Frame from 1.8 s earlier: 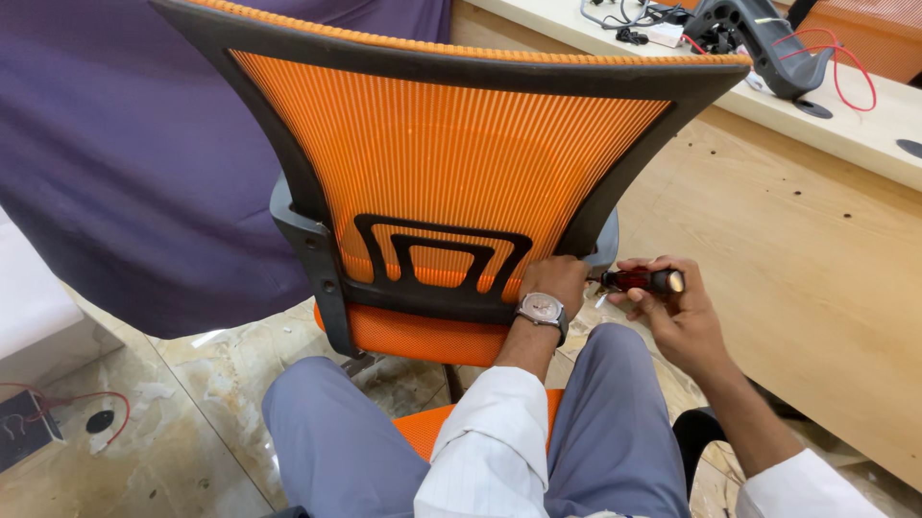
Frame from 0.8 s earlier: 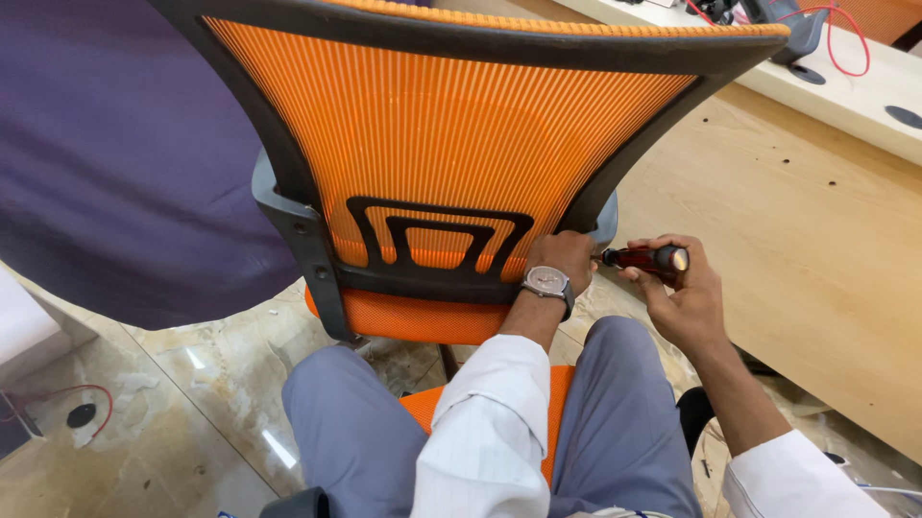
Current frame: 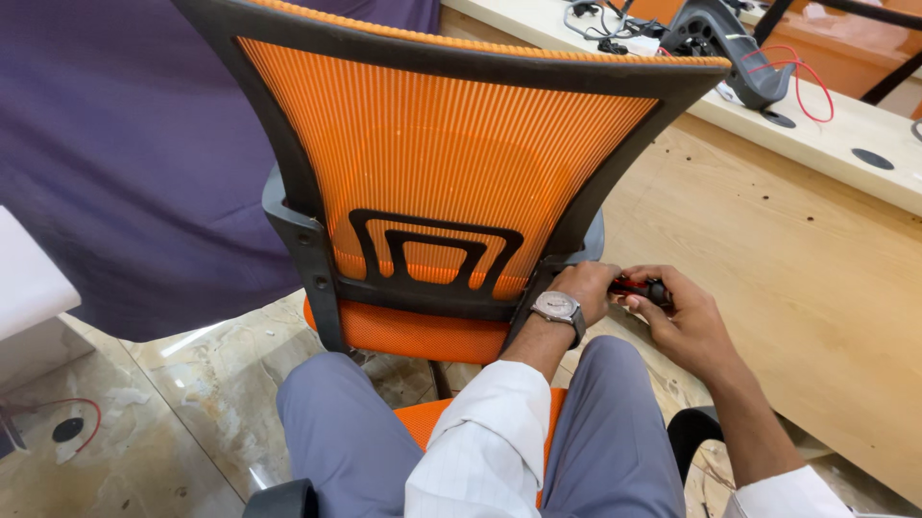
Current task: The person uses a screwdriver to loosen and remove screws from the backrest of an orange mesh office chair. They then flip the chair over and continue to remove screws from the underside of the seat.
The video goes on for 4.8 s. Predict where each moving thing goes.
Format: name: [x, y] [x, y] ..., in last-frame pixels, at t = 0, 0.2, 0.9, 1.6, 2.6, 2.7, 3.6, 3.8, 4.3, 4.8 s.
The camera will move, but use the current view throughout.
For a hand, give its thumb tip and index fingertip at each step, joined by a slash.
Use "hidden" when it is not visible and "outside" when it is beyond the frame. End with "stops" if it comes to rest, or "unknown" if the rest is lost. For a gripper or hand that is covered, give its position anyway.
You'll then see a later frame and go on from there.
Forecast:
right hand: [634, 299]/[635, 278] [635, 298]/[634, 280] [633, 298]/[643, 275] [637, 300]/[644, 270] [633, 293]/[645, 267] [646, 287]/[640, 264] [639, 310]/[652, 282] [658, 310]/[645, 276] [642, 300]/[640, 279] [656, 301]/[653, 278]

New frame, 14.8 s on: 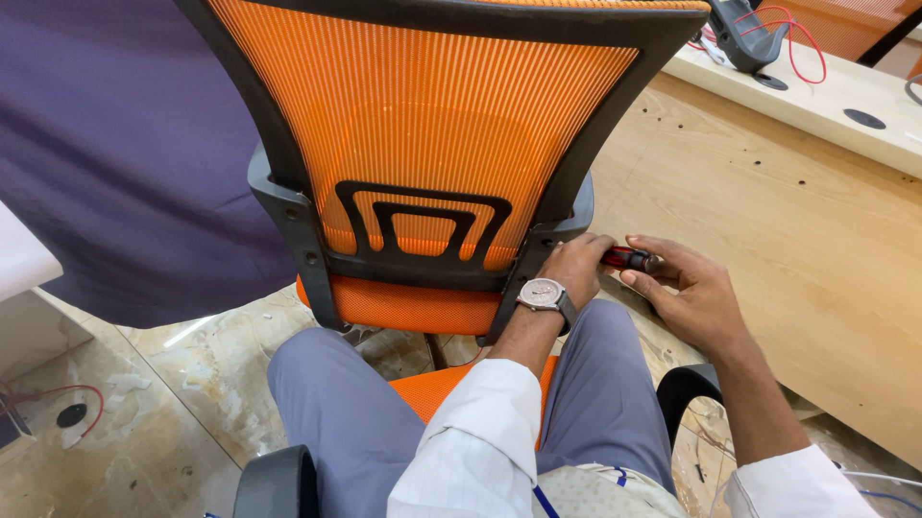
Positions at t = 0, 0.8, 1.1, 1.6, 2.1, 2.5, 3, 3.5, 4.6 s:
right hand: [628, 276]/[629, 242] [638, 265]/[640, 235] [642, 266]/[627, 240] [641, 262]/[634, 237] [640, 265]/[635, 239] [630, 269]/[629, 242] [641, 269]/[639, 240] [639, 264]/[630, 237] [627, 271]/[639, 244]

